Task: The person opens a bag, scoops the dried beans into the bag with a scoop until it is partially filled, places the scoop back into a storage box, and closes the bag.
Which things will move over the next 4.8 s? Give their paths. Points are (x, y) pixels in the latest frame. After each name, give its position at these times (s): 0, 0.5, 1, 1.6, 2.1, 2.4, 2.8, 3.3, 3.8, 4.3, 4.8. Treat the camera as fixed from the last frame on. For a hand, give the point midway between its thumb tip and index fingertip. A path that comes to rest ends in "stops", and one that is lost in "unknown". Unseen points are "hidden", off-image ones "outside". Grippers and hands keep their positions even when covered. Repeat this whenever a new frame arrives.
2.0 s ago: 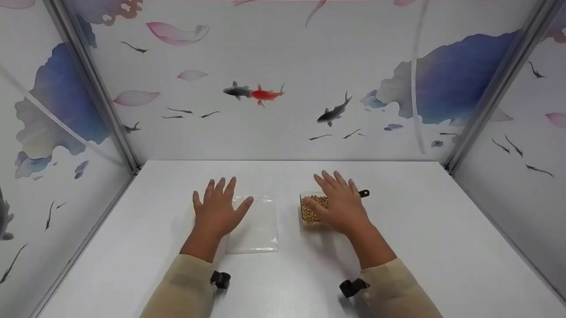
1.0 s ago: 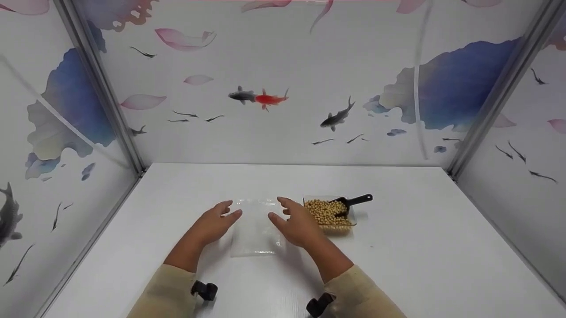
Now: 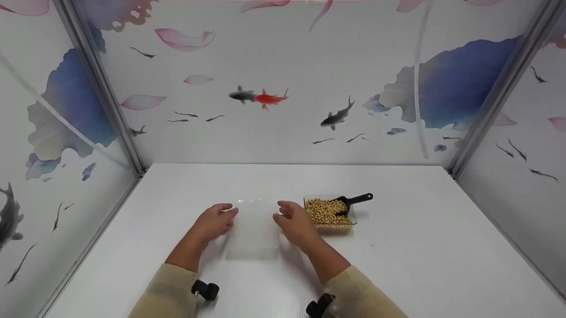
clear plastic zip bag: (256, 226) (255, 221) (270, 215) (310, 207) (304, 210) (305, 213) (310, 216) (311, 222) (310, 221) (310, 225) (310, 219)
left hand: (240, 208) (238, 207) (253, 196) (290, 187) (286, 190) (289, 192) (296, 188) (314, 186) (318, 186) (317, 189) (319, 192)
right hand: (280, 209) (283, 203) (298, 196) (338, 191) (334, 198) (331, 197) (327, 193) (326, 190) (320, 188) (320, 192) (318, 193)

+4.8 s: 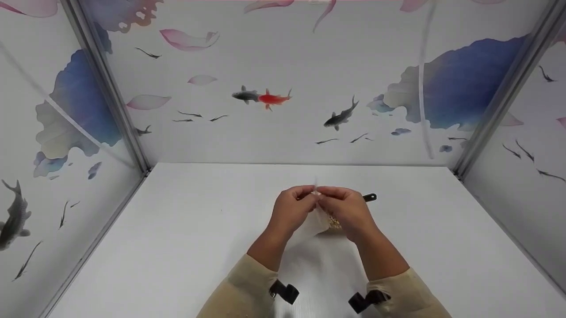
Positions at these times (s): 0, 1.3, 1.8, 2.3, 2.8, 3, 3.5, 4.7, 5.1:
clear plastic zip bag: (312, 219) (306, 211) (309, 209) (314, 207) (316, 205) (317, 205) (317, 204) (311, 204) (310, 204)
black plastic scoop: (369, 198) (369, 198) (369, 198) (369, 198) (369, 198) (369, 198) (369, 198) (346, 207) (346, 207)
left hand: (322, 191) (301, 190) (307, 193) (319, 199) (320, 195) (319, 193) (318, 192) (314, 191) (313, 191)
right hand: (321, 193) (340, 193) (339, 192) (337, 191) (332, 191) (333, 190) (337, 187) (355, 201) (356, 203)

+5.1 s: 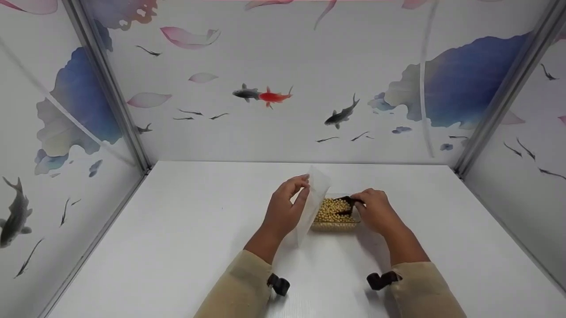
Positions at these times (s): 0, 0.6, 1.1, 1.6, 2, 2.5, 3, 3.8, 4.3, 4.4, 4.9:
clear plastic zip bag: (310, 202) (309, 202) (307, 201) (299, 198) (291, 195) (292, 195) (288, 197) stops
black plastic scoop: (347, 205) (346, 203) (346, 199) (346, 190) (336, 181) (321, 164) (314, 162) (334, 171) (344, 195) (346, 198) (347, 206)
left hand: (314, 189) (311, 187) (309, 186) (300, 182) (292, 181) (292, 183) (290, 180) stops
right hand: (357, 201) (360, 200) (363, 197) (364, 190) (356, 180) (341, 162) (330, 156) (352, 167) (362, 191) (363, 195) (363, 202)

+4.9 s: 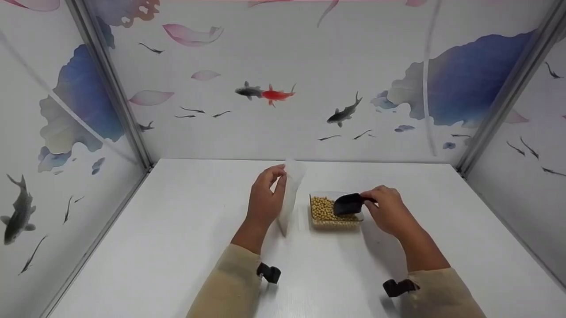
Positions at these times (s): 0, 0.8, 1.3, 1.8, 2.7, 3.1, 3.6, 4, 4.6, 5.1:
black plastic scoop: (349, 204) (346, 209) (340, 209) (344, 207) (344, 196) (338, 181) (318, 161) (318, 160) (332, 162) (349, 187)
right hand: (365, 201) (358, 209) (351, 208) (359, 203) (364, 195) (359, 181) (338, 159) (336, 159) (351, 162) (368, 186)

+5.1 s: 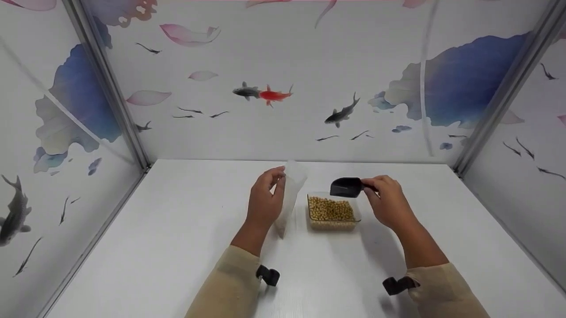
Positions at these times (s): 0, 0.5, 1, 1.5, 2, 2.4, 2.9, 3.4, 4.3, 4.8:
black plastic scoop: (347, 187) (346, 200) (337, 209) (334, 208) (335, 208) (336, 205) (340, 199) (345, 187) (321, 159) (328, 160)
right hand: (366, 186) (362, 198) (349, 208) (347, 207) (348, 204) (352, 202) (358, 198) (365, 188) (339, 155) (346, 156)

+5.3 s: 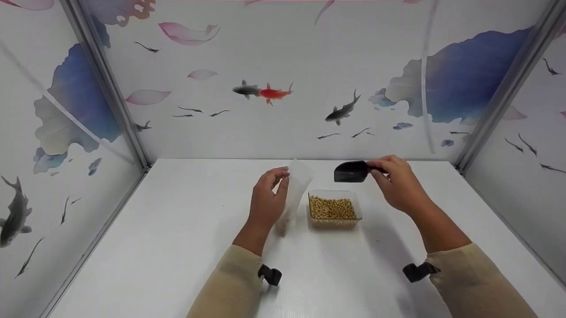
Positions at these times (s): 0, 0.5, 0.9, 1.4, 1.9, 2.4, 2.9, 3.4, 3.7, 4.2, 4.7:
black plastic scoop: (352, 171) (352, 198) (346, 208) (336, 208) (333, 208) (334, 207) (344, 198) (347, 175) (334, 162) (322, 161) (325, 163)
right hand: (372, 169) (370, 195) (363, 203) (349, 206) (343, 206) (348, 203) (362, 197) (367, 175) (356, 162) (341, 158) (344, 161)

